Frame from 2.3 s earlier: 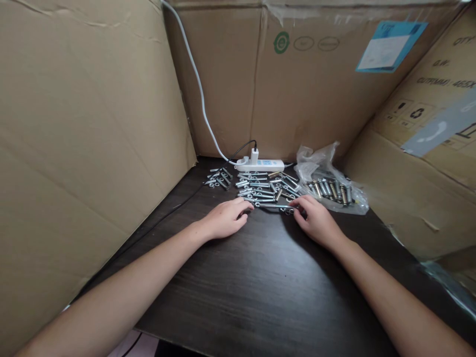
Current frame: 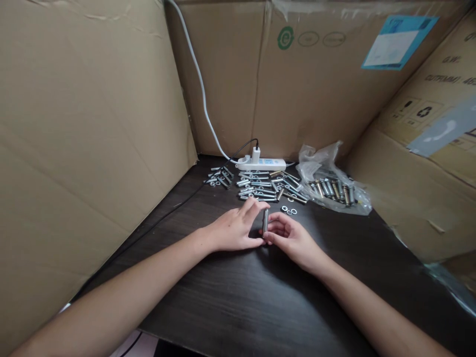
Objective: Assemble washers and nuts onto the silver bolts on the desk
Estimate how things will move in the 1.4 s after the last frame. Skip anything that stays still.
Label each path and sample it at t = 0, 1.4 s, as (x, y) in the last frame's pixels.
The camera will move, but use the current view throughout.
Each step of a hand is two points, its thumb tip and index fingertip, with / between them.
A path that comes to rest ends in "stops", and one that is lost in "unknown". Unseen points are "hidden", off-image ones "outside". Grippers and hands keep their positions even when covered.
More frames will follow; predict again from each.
left hand: (263, 241)/(270, 209) (259, 232)/(266, 200)
right hand: (264, 235)/(267, 224) (297, 213)/(292, 209)

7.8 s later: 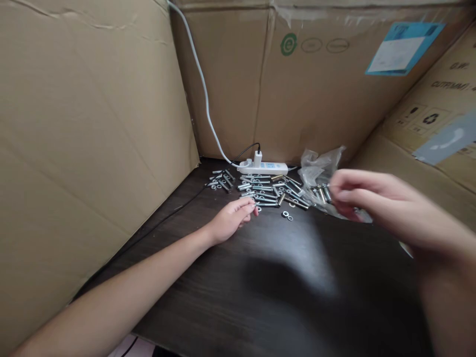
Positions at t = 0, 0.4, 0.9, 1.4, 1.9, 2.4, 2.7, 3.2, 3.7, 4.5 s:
silver sleeved bolt: (251, 209) (250, 211) (250, 213) (252, 216) (252, 219) (251, 221) (252, 218) stops
small thin lock washer: (291, 218) (291, 218) (291, 218) (262, 216) (262, 216) (257, 215) (261, 214) (257, 212) stops
left hand: (256, 205)/(255, 216) (256, 208)/(256, 220) (258, 213)/(257, 224) (258, 218)/(256, 226) (259, 222)/(258, 228) (261, 225)/(265, 226) (262, 221)/(265, 221) (260, 219)/(259, 225) (261, 216)/(263, 221) (260, 217)/(261, 221)
right hand: (332, 201)/(333, 211) (295, 218)/(294, 217) (293, 221)/(292, 220) (265, 218)/(267, 223) (264, 214)/(268, 221) (260, 215)/(269, 225) (264, 210)/(269, 219) (274, 209)/(269, 202) (265, 210)/(253, 196) (262, 214)/(249, 204)

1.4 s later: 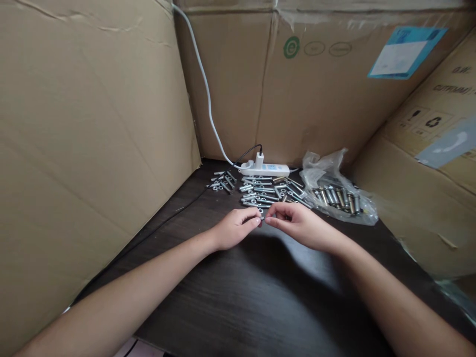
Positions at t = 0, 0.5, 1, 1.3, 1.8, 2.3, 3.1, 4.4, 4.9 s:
small thin lock washer: (266, 218) (266, 219) (261, 218) (264, 216) (261, 214) (262, 213) (261, 214) (261, 211) (261, 210)
left hand: (261, 220)/(259, 228) (262, 224)/(261, 230) (264, 227)/(268, 228) (265, 223)/(268, 223) (263, 221)/(262, 227) (264, 218)/(266, 223) (263, 219)/(264, 223) (259, 215)/(263, 214) (257, 212)/(264, 210)
right hand: (268, 220)/(270, 225) (267, 216)/(272, 224) (263, 216)/(272, 227) (267, 212)/(272, 221) (278, 211)/(272, 204) (268, 212)/(256, 197) (266, 216)/(253, 206) (267, 210)/(265, 210) (266, 211)/(262, 211)

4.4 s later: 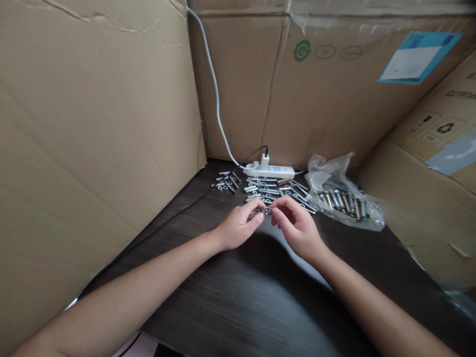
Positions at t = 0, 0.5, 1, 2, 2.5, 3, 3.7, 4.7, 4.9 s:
left hand: (265, 215)/(268, 215) (262, 212)/(269, 211) (261, 210)/(260, 218) (263, 218)/(262, 220) (263, 217)/(261, 219) (265, 221)/(264, 220) (261, 221)/(261, 223) (266, 222)/(266, 217) (264, 220)/(265, 218)

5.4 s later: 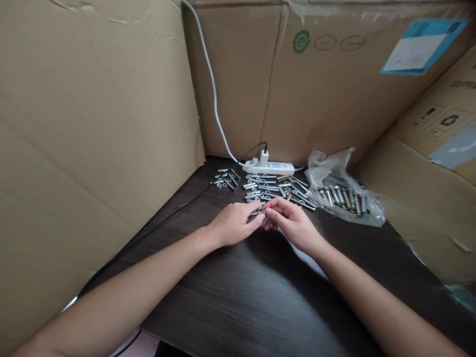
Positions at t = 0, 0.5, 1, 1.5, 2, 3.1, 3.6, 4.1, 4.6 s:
silver sleeved bolt: (256, 213) (256, 212) (254, 212) (256, 213) (256, 213) (258, 221) (268, 214) (265, 215) (265, 211)
silver hex nut: hidden hidden (290, 213) (279, 209) (265, 212) (266, 220) (275, 212) stops
right hand: (266, 210)/(265, 212) (269, 208)/(270, 215) (293, 216)/(289, 213) (281, 216)/(278, 210) (270, 216)/(264, 210) (267, 226)/(264, 222) (275, 211)/(281, 227) (271, 211)/(281, 228) (274, 211)/(276, 218)

